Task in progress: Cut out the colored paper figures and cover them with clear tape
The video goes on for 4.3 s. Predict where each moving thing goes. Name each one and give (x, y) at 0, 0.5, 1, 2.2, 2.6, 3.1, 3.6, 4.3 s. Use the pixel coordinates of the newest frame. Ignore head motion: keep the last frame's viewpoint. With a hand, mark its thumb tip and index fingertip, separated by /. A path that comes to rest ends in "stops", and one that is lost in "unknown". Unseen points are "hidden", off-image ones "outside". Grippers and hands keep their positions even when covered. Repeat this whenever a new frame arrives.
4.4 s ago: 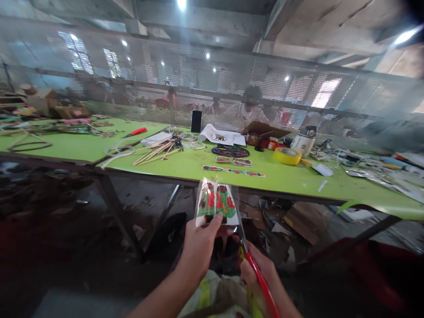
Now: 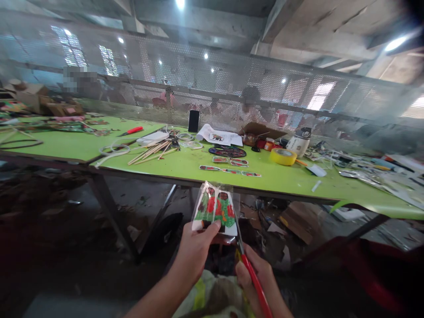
paper with red and green figures: (215, 209) (217, 210) (218, 211) (220, 214) (220, 214) (219, 215) (222, 219) (222, 219)
left hand: (225, 221)/(225, 225) (226, 221)/(227, 226) (228, 223)/(229, 228) (230, 227)/(229, 234) (230, 228)/(230, 235) (229, 227)/(229, 233) (233, 232)/(234, 237) (232, 231)/(231, 237)

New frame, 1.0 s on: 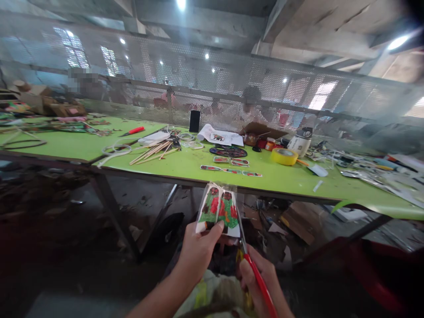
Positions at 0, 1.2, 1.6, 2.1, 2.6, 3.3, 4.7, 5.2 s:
red and yellow scissors: (248, 258) (247, 258) (247, 258) (247, 258) (249, 257) (249, 256) (253, 255) (258, 255)
paper with red and green figures: (219, 210) (221, 214) (221, 214) (220, 215) (223, 218) (223, 219) (223, 222) (225, 225)
left hand: (229, 222)/(230, 228) (231, 226)/(230, 233) (231, 227)/(231, 235) (230, 227)/(230, 232) (234, 231)/(235, 236) (233, 231)/(232, 237) (232, 236)/(228, 235) (232, 238)/(231, 237)
right hand: (240, 258)/(230, 243) (239, 256)/(229, 241) (238, 258)/(230, 245) (237, 257)/(229, 247) (239, 252)/(231, 240) (239, 251)/(231, 247) (245, 252)/(232, 251) (249, 249)/(236, 237)

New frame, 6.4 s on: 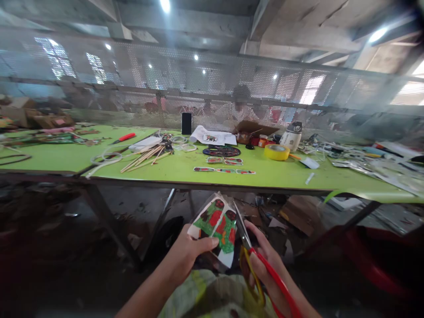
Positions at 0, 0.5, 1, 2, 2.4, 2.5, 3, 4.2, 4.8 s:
red and yellow scissors: (255, 256) (255, 257) (254, 260) (250, 263) (252, 266) (252, 266) (252, 269) (252, 271) (244, 256)
paper with red and green figures: (215, 227) (213, 229) (212, 231) (207, 235) (208, 235) (208, 234) (206, 235) (204, 233) (212, 211)
left hand: (223, 240)/(225, 238) (220, 243)/(224, 233) (213, 241)/(219, 218) (209, 237)/(216, 228) (209, 236)/(214, 229) (208, 235)/(214, 230) (205, 237)/(212, 234) (204, 227)/(213, 221) (222, 235)/(225, 229)
right hand: (249, 251)/(245, 223) (247, 255)/(235, 236) (247, 260)/(233, 251) (244, 265)/(230, 256) (245, 266)/(231, 256) (245, 267)/(231, 257) (243, 271)/(230, 262) (241, 272)/(230, 264) (234, 244)/(227, 256)

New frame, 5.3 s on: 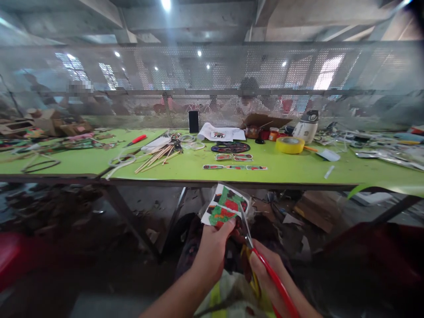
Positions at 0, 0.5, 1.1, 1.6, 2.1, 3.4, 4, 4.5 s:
paper with red and green figures: (225, 208) (227, 209) (228, 208) (230, 206) (230, 210) (231, 215) stops
right hand: (249, 252)/(239, 253) (251, 252)/(238, 244) (252, 254)/(238, 249) (251, 256)/(240, 253) (249, 258)/(239, 250) (247, 262)/(238, 257) (248, 260)/(239, 252) (247, 263)/(241, 255)

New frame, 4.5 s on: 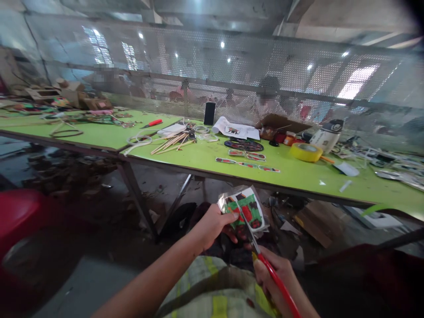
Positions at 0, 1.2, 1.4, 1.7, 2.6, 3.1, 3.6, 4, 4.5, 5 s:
paper with red and green figures: (243, 211) (242, 219) (242, 218) (242, 218) (244, 221) (243, 221) (242, 225) (246, 226) (250, 220) (248, 221)
right hand: (252, 256)/(242, 248) (252, 254)/(251, 273) (252, 254)/(243, 256) (251, 253)/(241, 252) (250, 254)/(241, 254) (251, 252)/(248, 270) (262, 251)/(257, 280) (260, 250)/(254, 273) (257, 246)/(247, 240) (255, 248)/(248, 251)

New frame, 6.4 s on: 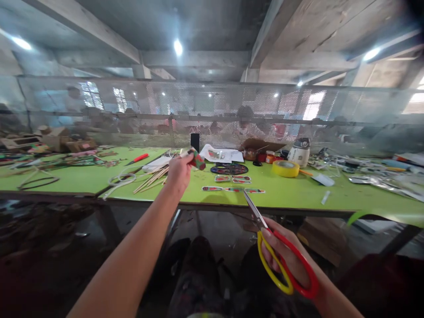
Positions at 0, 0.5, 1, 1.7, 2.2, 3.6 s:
red and yellow scissors: (273, 242) (280, 258) (277, 268) (278, 243) (279, 263) (279, 291)
paper with red and green figures: (196, 159) (197, 176) (230, 258) (250, 259) (241, 246) (242, 246)
single red and green paper figure cutout: (215, 155) (217, 176) stops
left hand: (193, 150)/(194, 151) (198, 164)/(198, 166) (235, 243)/(236, 245) (258, 260)/(257, 258) (251, 247)/(248, 256) (250, 250)/(247, 261)
right hand: (263, 228)/(253, 219) (267, 246)/(261, 243) (267, 270)/(258, 247) (261, 244)/(258, 220) (268, 260)/(258, 238) (283, 312)/(250, 283)

